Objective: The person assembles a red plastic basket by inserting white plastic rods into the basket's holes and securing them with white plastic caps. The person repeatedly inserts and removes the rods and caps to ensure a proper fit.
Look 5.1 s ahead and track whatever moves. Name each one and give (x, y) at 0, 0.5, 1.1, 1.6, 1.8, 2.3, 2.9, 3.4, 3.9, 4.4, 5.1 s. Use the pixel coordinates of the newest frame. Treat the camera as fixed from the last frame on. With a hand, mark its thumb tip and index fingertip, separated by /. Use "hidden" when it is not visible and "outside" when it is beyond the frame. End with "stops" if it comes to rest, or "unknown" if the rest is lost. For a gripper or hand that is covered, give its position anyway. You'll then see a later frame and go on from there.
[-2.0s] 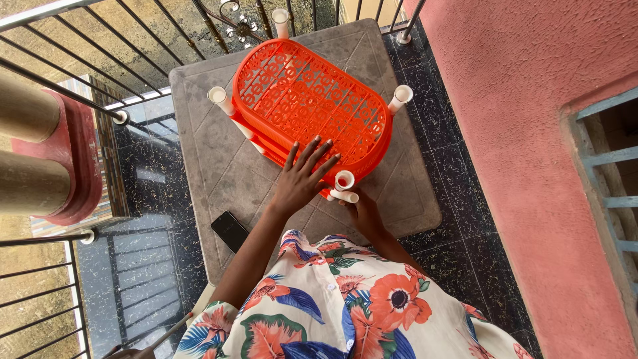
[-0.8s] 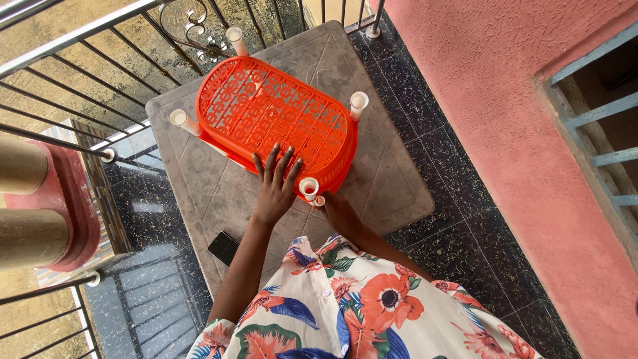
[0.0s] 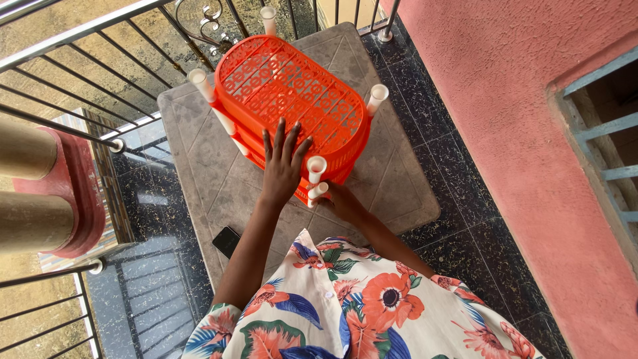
red three-tier plastic basket rack with white rods: (289, 115) (287, 114) (286, 112) (275, 122) (274, 129) (276, 136) (279, 141) stops
white flared plastic cap: (316, 168) (319, 164) (320, 168) (285, 182) (281, 191) (297, 203) (333, 196) (324, 203) (341, 171) (393, 161) hidden
white flared plastic cap: (377, 97) (371, 87) (371, 87) (356, 116) (355, 125) (367, 126) (363, 106) stops
left hand: (300, 155)/(308, 136) (302, 153)/(307, 133) (302, 156)/(305, 136) (280, 170)/(283, 152) (272, 178)/(279, 159) (302, 214)/(304, 192) (340, 212)/(335, 170) (316, 188)/(317, 167) (313, 188)/(317, 169) (318, 190)/(327, 174) (316, 189)/(325, 170)
right hand: (315, 201)/(312, 189) (318, 192)/(321, 183) (323, 188)/(322, 184) (336, 185)/(333, 180) (364, 154)/(366, 146) (350, 126)/(352, 125) (356, 160)/(365, 124) (313, 205)/(313, 197) (318, 166)/(319, 171) (376, 154)/(389, 142) (355, 108)/(359, 105)

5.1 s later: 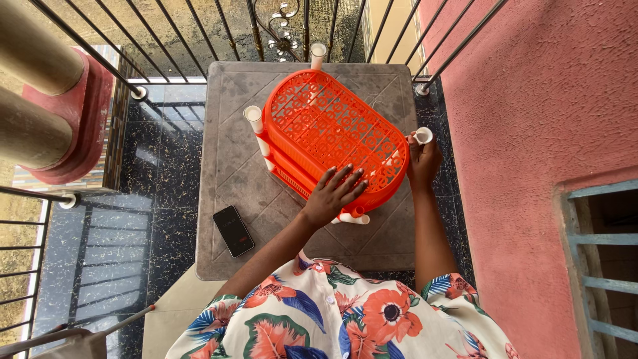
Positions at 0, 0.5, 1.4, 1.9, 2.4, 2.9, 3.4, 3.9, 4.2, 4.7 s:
red three-tier plastic basket rack with white rods: (333, 142) (334, 141) (335, 140) (338, 142) (333, 125) (319, 131) (312, 114) (306, 106) (303, 106) (300, 107)
white flared plastic cap: hidden hidden hidden hidden hidden (428, 167) (395, 150) (346, 192) (354, 188) (353, 187)
white flared plastic cap: (422, 136) (424, 134) (428, 133) (430, 137) (408, 153) (386, 154) (364, 155) (342, 155) stops
left hand: (347, 194)/(365, 180) (349, 195)/(367, 181) (350, 195)/(369, 181) (348, 196)/(368, 184) (317, 171)/(336, 160) (357, 198)/(376, 151) (333, 178)/(360, 134) (325, 170)/(346, 115) (330, 170)/(347, 119) (327, 172)/(344, 120)
right hand: (412, 135)/(414, 135) (413, 133)/(414, 135) (407, 124)/(424, 134) (411, 135)/(414, 142) (386, 146)/(397, 157) (369, 192)/(381, 177) (340, 178)/(349, 160) (328, 159)/(332, 157) stops

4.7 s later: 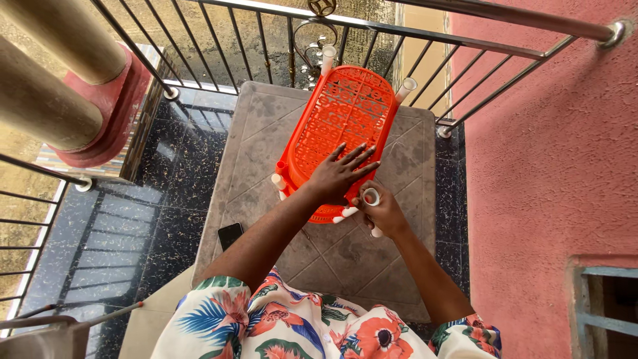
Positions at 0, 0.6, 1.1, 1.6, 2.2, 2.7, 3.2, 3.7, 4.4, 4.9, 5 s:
red three-tier plastic basket rack with white rods: (336, 142) (336, 139) (341, 139) (341, 139) (351, 147) (361, 156) (371, 156) (375, 149) stops
white flared plastic cap: (377, 231) (375, 230) (373, 230) (442, 182) (354, 259) (359, 266) (355, 254) (362, 240) (364, 236) (372, 250) (370, 248)
white flared plastic cap: (371, 196) (367, 200) (373, 192) (420, 156) (340, 243) (348, 251) (349, 236) (362, 221) (364, 217) (367, 232) (366, 229)
left hand: (351, 209)/(377, 162) (349, 208)/(379, 163) (349, 208)/(380, 160) (348, 210)/(381, 155) (305, 196)/(300, 174) (322, 216)/(324, 200) (341, 221)/(341, 210) (347, 203)/(349, 195) (355, 200)/(357, 192) (352, 209)/(352, 202) (354, 216)/(351, 203)
right hand: (353, 198)/(362, 199) (358, 221)/(364, 212) (357, 193)/(365, 190) (414, 165)/(410, 158) (335, 228)/(335, 225) (353, 234)/(350, 241) (369, 218)/(353, 218) (389, 201)/(369, 203) (392, 196)/(371, 200) (382, 209)/(369, 209) (382, 209)/(370, 208)

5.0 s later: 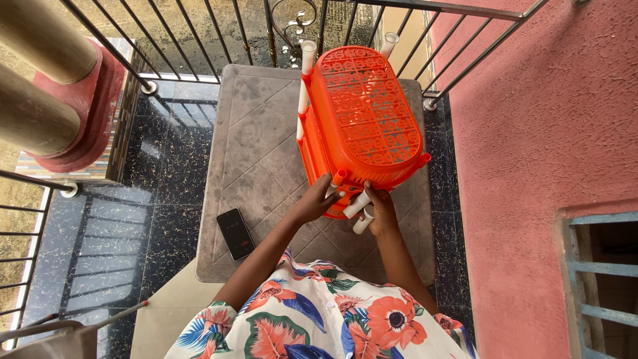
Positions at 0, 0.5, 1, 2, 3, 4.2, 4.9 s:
red three-tier plastic basket rack with white rods: (361, 127) (354, 127) (349, 126) (353, 123) (348, 123) stops
white flared plastic cap: (363, 221) (364, 225) (372, 241) (383, 244) (383, 253) (369, 231) (353, 229)
white flared plastic cap: (357, 204) (356, 209) (361, 227) (346, 228) (340, 227) stops
left hand: (344, 193)/(340, 181) (336, 180)/(338, 168) (284, 161)/(284, 148) (332, 170)/(352, 133) (329, 171)/(348, 133) (327, 175)/(345, 134) (325, 176)/(343, 134)
right hand: (370, 182)/(358, 184) (367, 187)/(360, 186) (354, 217)/(359, 210) (339, 238)/(348, 218) (396, 219)/(373, 233) (367, 211)/(371, 203) (349, 233)/(347, 219)

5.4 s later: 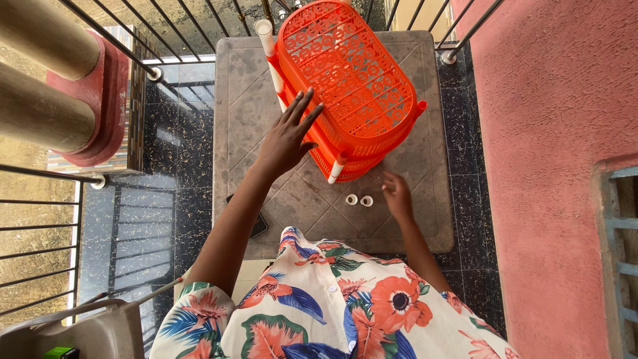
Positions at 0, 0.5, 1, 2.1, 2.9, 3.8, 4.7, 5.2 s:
red three-tier plastic basket rack with white rods: (344, 88) (337, 91) (341, 95) (328, 100) (298, 119) (296, 122) (293, 112) (293, 114)
left hand: (318, 149)/(323, 103) (332, 165)/(329, 152) (342, 147)/(347, 141) (334, 114)/(327, 104) (340, 111)/(328, 92) (327, 139)/(324, 132) (321, 139)/(316, 136) (317, 145)/(315, 139)
right hand: (383, 184)/(385, 171) (378, 160)/(384, 148) (365, 151)/(382, 123) (357, 109)/(345, 61) (353, 118)/(377, 79) (335, 129)/(336, 112) (317, 134)/(317, 121) (317, 132)/(314, 118)

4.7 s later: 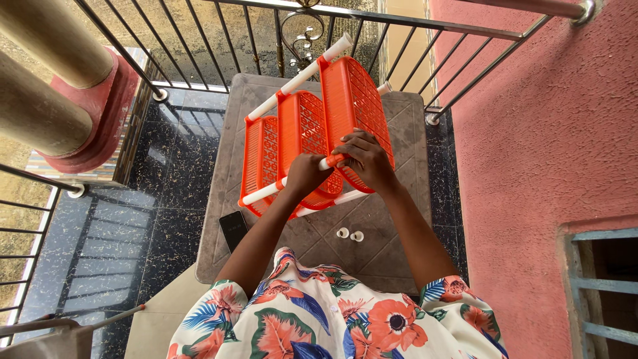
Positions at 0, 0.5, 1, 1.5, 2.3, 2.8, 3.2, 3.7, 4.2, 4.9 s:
red three-tier plastic basket rack with white rods: (313, 141) (312, 143) (315, 141) (311, 149) (314, 169) (314, 172) (315, 172) (317, 165) (311, 159) (306, 161)
left hand: (332, 169)/(327, 165) (328, 173)/(326, 168) (319, 165)/(307, 137) (286, 150)/(281, 166) (311, 144)/(293, 164) (309, 147)/(293, 170) (313, 153)/(294, 171) (297, 167)/(287, 175) (298, 181)/(282, 188) (308, 188)/(297, 203)
right hand: (335, 162)/(336, 150) (335, 160)/(334, 148) (342, 154)/(343, 141) (364, 139)/(365, 128) (371, 150)/(376, 138) (328, 169)/(333, 155) (330, 169)/(333, 157) (390, 145)/(380, 145) (398, 165)/(381, 156) (390, 170)/(367, 163)

